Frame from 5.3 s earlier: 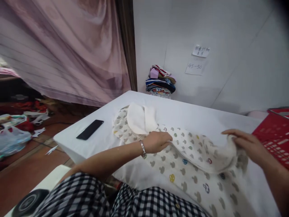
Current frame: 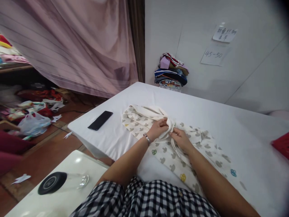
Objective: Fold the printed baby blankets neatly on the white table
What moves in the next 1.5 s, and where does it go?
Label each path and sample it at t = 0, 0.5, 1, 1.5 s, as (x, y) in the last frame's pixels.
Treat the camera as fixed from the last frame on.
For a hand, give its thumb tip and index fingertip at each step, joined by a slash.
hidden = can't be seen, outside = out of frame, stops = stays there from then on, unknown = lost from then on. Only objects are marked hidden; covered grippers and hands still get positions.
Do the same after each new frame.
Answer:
cream mushroom-print baby blanket: (177, 146) (176, 147) (180, 151) (180, 154)
left hand: (169, 128)/(169, 122) (154, 117)/(152, 117) (171, 135)/(165, 120) (170, 137)/(164, 118)
right hand: (170, 133)/(167, 133) (176, 131)/(173, 132) (176, 136)/(179, 139) (174, 141)/(176, 139)

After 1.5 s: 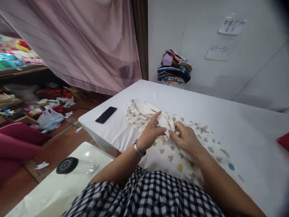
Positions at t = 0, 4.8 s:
cream mushroom-print baby blanket: (176, 143) (188, 123)
left hand: (167, 128)/(162, 111) (117, 116)/(118, 116)

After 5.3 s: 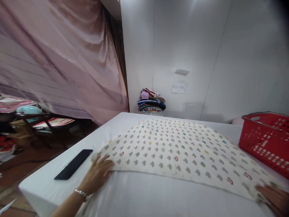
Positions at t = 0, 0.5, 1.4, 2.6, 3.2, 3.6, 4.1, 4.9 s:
cream mushroom-print baby blanket: (174, 149) (176, 149) (178, 148) (177, 148) (177, 149) (178, 149) (175, 149) (180, 151)
left hand: (106, 169)/(116, 166) (141, 173)/(146, 172) (162, 169)/(166, 167) (174, 173)/(176, 176) (170, 177)/(174, 179) (170, 175)/(174, 179) (177, 183)/(176, 179) (137, 167)/(142, 161)

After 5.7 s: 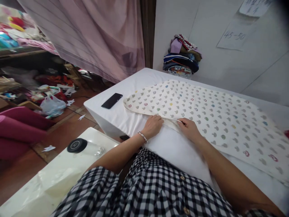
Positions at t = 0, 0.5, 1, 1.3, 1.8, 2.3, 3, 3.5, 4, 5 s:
cream mushroom-print baby blanket: (201, 112) (202, 112) (201, 112) (202, 111) (194, 114) (189, 110) (188, 110) (191, 110) (198, 109) (211, 113)
left hand: (161, 124)/(162, 125) (158, 124)/(159, 124) (158, 123)/(159, 123) (159, 125)/(160, 119) (152, 122)/(154, 122) (147, 119)/(148, 120) (129, 112)/(134, 112) (143, 88)/(138, 92) (168, 113)/(164, 112) (176, 108)/(176, 101)
right hand: (179, 122)/(176, 123) (178, 125)/(174, 124) (174, 130)/(171, 129) (176, 129)/(171, 129) (177, 132)/(171, 132) (168, 127)/(162, 124) (151, 125)/(148, 125) (151, 125)/(148, 124) (151, 124)/(146, 123) (151, 124)/(146, 122)

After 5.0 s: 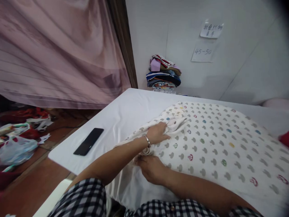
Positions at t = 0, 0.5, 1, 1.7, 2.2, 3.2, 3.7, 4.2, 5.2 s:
cream mushroom-print baby blanket: (208, 140) (209, 141) (212, 143) (211, 145) (208, 146) (208, 145) (175, 137) (173, 136) (167, 134)
left hand: (169, 137)/(167, 127) (182, 129)/(176, 126) (170, 125)/(175, 124) (165, 118)/(169, 115) (168, 130)/(170, 121) (158, 143)/(162, 140) (127, 111)/(130, 112) unknown
right hand: (143, 167)/(136, 165) (143, 169)/(138, 164) (178, 147)/(178, 149) (186, 122)/(188, 123) (191, 120)/(194, 118) (204, 124)/(205, 122) (149, 70)/(150, 70) (139, 142)/(133, 138) (138, 171)/(137, 166)

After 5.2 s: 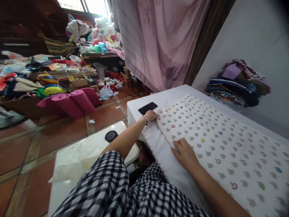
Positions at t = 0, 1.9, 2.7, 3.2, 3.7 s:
cream mushroom-print baby blanket: (217, 142) (235, 146) (231, 149) (217, 143) hidden
left hand: (159, 116)/(157, 117) (210, 177)/(214, 173) (220, 168)/(220, 165) (217, 153)/(220, 149) (215, 153)/(223, 149)

